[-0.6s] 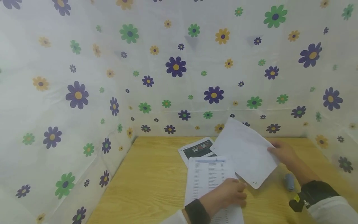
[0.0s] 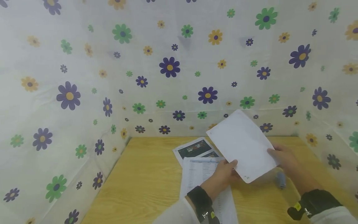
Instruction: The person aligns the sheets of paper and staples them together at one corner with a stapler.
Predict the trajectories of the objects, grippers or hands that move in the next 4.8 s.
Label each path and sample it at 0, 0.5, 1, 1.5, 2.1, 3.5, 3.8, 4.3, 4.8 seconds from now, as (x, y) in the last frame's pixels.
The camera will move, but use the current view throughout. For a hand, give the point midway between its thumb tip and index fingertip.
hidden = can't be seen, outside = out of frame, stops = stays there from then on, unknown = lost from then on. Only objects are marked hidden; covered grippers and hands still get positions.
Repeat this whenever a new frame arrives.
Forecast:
blank white paper sheet: (243, 145) (231, 149) (225, 152) (213, 158) (208, 181) (206, 191) (206, 191) (210, 190) (211, 191)
left hand: (227, 156) (208, 152) (199, 152) (186, 155) (179, 171) (175, 182) (175, 181) (180, 183) (181, 185)
right hand: (257, 146) (246, 147) (238, 147) (225, 156) (222, 175) (222, 188) (224, 184) (226, 183) (226, 182)

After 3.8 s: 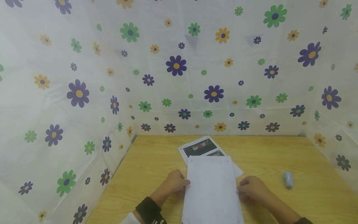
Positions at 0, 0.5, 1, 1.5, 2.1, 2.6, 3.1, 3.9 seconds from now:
left hand: (181, 178) (185, 181) (186, 183) (178, 169) (179, 158) stops
right hand: (230, 182) (231, 182) (232, 180) (232, 162) (219, 147) (214, 147) stops

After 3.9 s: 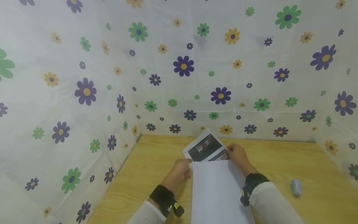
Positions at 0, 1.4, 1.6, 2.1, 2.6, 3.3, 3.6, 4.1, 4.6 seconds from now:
paper sheet with two dark pictures: (211, 154) (217, 141) (218, 139) (220, 143) (224, 164) (221, 184) (221, 189) (221, 191) (221, 194)
left hand: (183, 158) (184, 136) (185, 131) (185, 127) (185, 142) (189, 167) (189, 171) stops
right hand: (221, 148) (229, 133) (231, 133) (234, 133) (236, 149) (233, 169) (232, 173) (231, 177) (232, 179)

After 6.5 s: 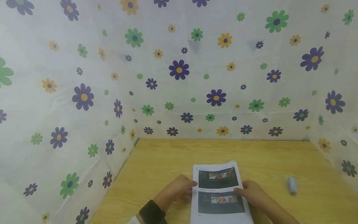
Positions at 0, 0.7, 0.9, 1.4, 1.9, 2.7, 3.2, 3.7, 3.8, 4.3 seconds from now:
paper sheet with two dark pictures: (219, 194) (221, 193) (222, 194) (222, 183) (223, 151) (225, 167) (227, 150) (226, 169) (226, 169) (230, 146)
left hand: (188, 180) (188, 179) (189, 179) (192, 166) (191, 139) (196, 157) (195, 142) (196, 158) (196, 157) (196, 140)
right hand: (228, 184) (232, 182) (233, 185) (234, 172) (239, 145) (237, 162) (240, 147) (237, 162) (238, 162) (243, 144)

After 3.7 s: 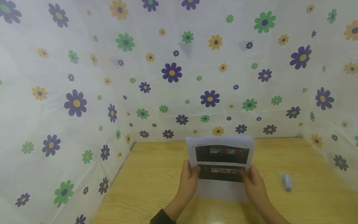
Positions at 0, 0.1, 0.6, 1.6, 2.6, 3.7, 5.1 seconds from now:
paper sheet with two dark pictures: (221, 169) (221, 169) (224, 146) (220, 166) (219, 167) (221, 178) (222, 190)
left hand: (192, 159) (192, 159) (190, 142) (190, 158) (189, 159) (190, 170) (192, 181)
right hand: (232, 162) (232, 162) (236, 143) (231, 161) (231, 162) (235, 169) (235, 182)

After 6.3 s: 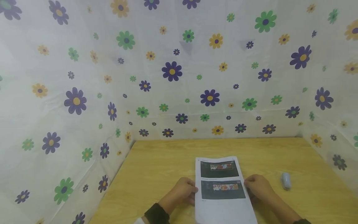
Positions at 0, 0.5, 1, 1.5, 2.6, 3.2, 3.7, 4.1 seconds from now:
small light blue stapler: (286, 181) (286, 181) (285, 179) (285, 177) (276, 179) (267, 179) (261, 178) (257, 177)
left hand: (191, 183) (191, 183) (192, 183) (191, 184) (193, 188) (193, 179) stops
right hand: (236, 178) (243, 169) (271, 167) (273, 174) (265, 172) (255, 172) (251, 172) (247, 172)

